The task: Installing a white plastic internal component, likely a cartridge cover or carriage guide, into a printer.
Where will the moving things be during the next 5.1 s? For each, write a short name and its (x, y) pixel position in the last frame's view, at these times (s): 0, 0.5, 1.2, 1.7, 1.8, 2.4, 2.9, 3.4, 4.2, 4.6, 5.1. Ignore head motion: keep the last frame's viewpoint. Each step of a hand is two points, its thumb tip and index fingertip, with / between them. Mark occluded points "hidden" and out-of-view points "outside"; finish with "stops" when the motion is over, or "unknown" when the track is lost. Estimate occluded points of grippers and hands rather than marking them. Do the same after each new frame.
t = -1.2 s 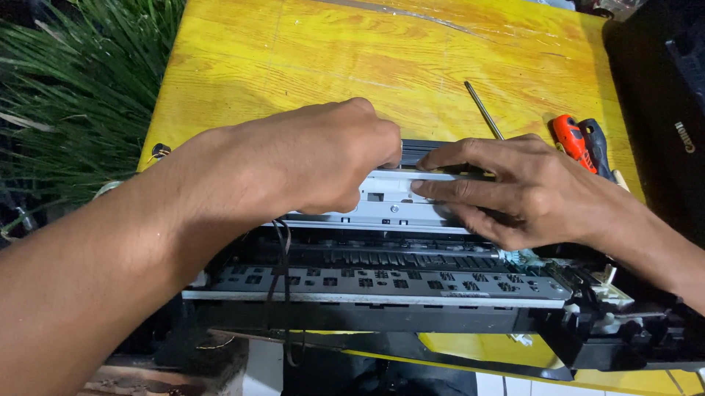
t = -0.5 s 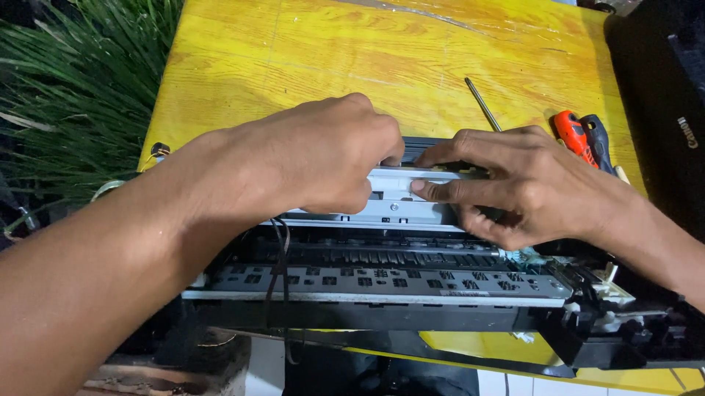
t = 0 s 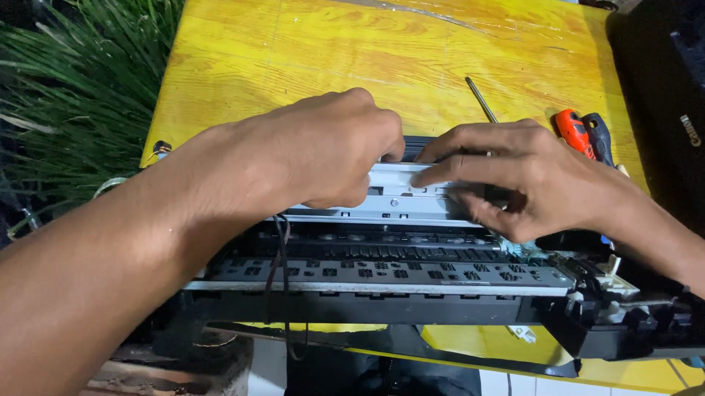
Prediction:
white plastic guide piece: (391, 178) (411, 180) (413, 185) (410, 183) (410, 183) (409, 182) (410, 184) (412, 185) (413, 185) (410, 186) (415, 179)
left hand: (346, 170)/(376, 176) (345, 168)/(349, 200) (347, 176)/(365, 203) (345, 174)/(360, 200) (346, 173)/(356, 199) (360, 178)/(370, 185) (361, 183)/(348, 186) (364, 185)/(350, 192) (348, 183)/(333, 186) (352, 192)/(331, 172) (352, 190)/(335, 165)
right hand: (461, 192)/(421, 182) (498, 171)/(434, 140) (491, 190)/(446, 166) (448, 206)/(444, 186) (446, 199)/(447, 191) (448, 196)/(449, 193) (455, 197)/(445, 192) (461, 195)/(449, 193) (452, 196)/(455, 176) (451, 194)/(460, 185) (479, 185)/(448, 157)

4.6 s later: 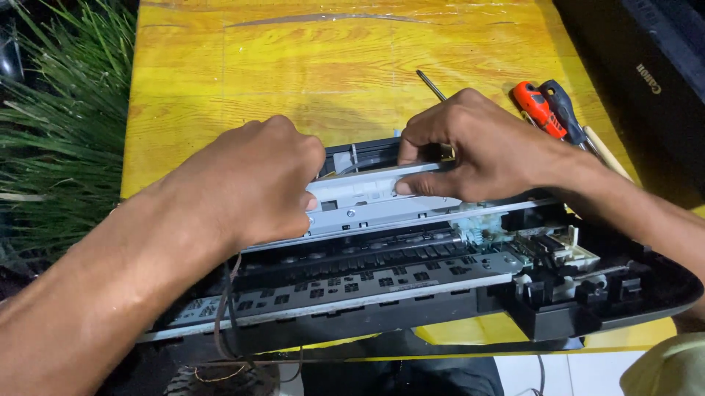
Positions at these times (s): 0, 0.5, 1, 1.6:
left hand: (304, 207)/(281, 192) (304, 205)/(284, 184) (306, 206)/(279, 187) (287, 217)/(280, 201)
right hand: (399, 191)/(408, 180) (420, 178)/(390, 155) (423, 196)/(415, 175) (428, 194)/(413, 171)

